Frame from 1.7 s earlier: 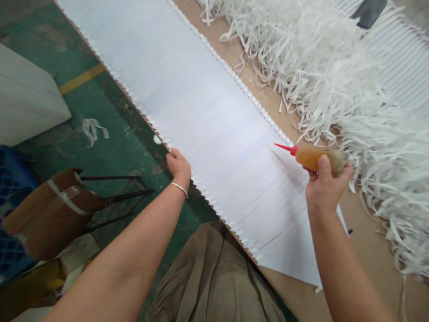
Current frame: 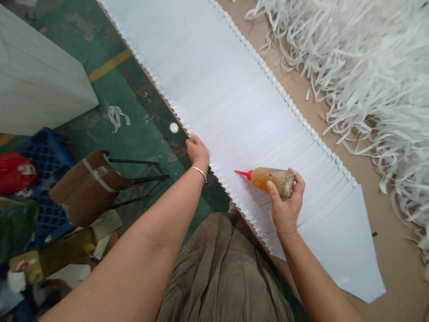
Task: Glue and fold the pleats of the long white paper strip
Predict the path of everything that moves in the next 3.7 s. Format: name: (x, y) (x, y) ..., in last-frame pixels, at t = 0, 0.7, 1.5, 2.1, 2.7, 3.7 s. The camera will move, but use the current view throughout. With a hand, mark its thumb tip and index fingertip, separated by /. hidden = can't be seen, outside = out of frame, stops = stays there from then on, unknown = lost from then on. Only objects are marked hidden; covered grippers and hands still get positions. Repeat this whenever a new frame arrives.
amber glue bottle with red nozzle: (269, 181) (296, 160) (328, 135) (290, 159) (255, 178) (331, 125)

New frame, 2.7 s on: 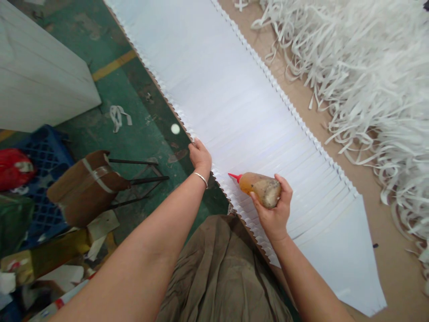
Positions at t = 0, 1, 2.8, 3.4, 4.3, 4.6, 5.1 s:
amber glue bottle with red nozzle: (258, 187) (334, 135) hidden (329, 129) (275, 159) (251, 170) (316, 155)
right hand: (253, 194)/(278, 177) (340, 130)/(357, 133) unknown

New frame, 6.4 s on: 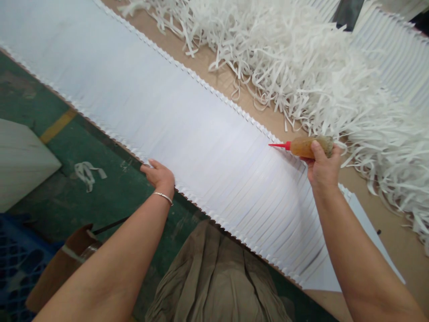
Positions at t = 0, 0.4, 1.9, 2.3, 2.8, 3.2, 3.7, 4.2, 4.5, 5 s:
amber glue bottle with red nozzle: (308, 148) (300, 161) (308, 164) (304, 143) (291, 161) (270, 186) (246, 210) (310, 155) (301, 140) (294, 144)
right hand: (316, 143)/(326, 139) (305, 157)/(316, 152) (309, 167)/(330, 158) (307, 139)/(323, 138) (295, 158)/(309, 152) (272, 189)/(288, 176) (244, 215)/(261, 196) (311, 157)/(335, 149) (306, 136)/(321, 134) (296, 141)/(313, 137)

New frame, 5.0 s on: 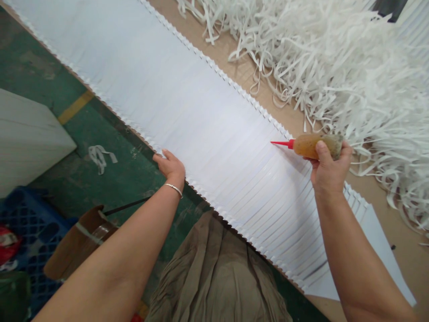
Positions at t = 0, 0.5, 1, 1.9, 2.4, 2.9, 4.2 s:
amber glue bottle with red nozzle: (314, 147) (291, 172) (263, 199) (324, 144) (313, 140) (293, 162) (312, 151)
right hand: (319, 144)/(337, 140) (292, 176)/(309, 165) (262, 203)/(281, 187) (330, 141)/(345, 139) (318, 137)/(334, 134) (297, 161)/(313, 153) (313, 154)/(337, 146)

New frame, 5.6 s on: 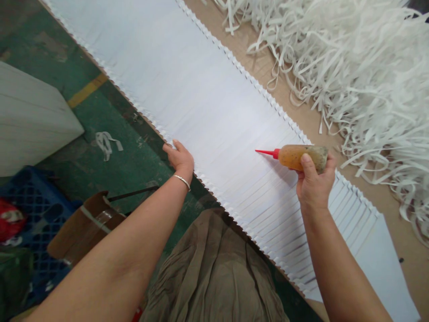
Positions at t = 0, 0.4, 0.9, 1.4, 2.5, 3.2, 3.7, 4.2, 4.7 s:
amber glue bottle with red nozzle: (299, 158) (280, 174) (253, 192) (328, 143) (300, 148) (258, 179) (281, 175) (320, 123) (304, 133)
right hand: (305, 157)/(320, 150) (280, 177)/(300, 164) (250, 197)/(271, 179) (329, 144)/(354, 140) (305, 146)/(321, 141) (256, 183)/(276, 168) (269, 184)/(306, 167) (327, 117)/(344, 118) (309, 128)/(326, 126)

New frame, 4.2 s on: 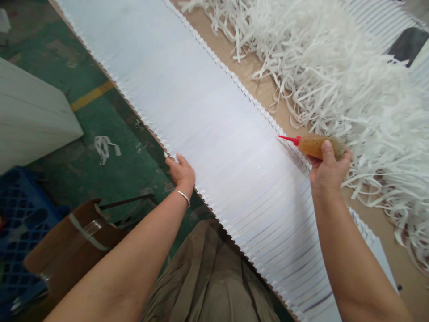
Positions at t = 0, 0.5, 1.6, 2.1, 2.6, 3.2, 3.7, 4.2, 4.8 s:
amber glue bottle with red nozzle: (318, 148) (304, 156) (244, 202) (317, 150) (309, 140) (286, 161) (258, 183) (241, 199) (309, 137)
right hand: (325, 143)/(340, 145) (309, 154)/(323, 151) (240, 210)/(262, 189) (321, 151)/(343, 146) (316, 138)/(330, 137) (289, 161)/(305, 155) (257, 186)/(277, 172) (236, 210)/(256, 190) (315, 132)/(330, 133)

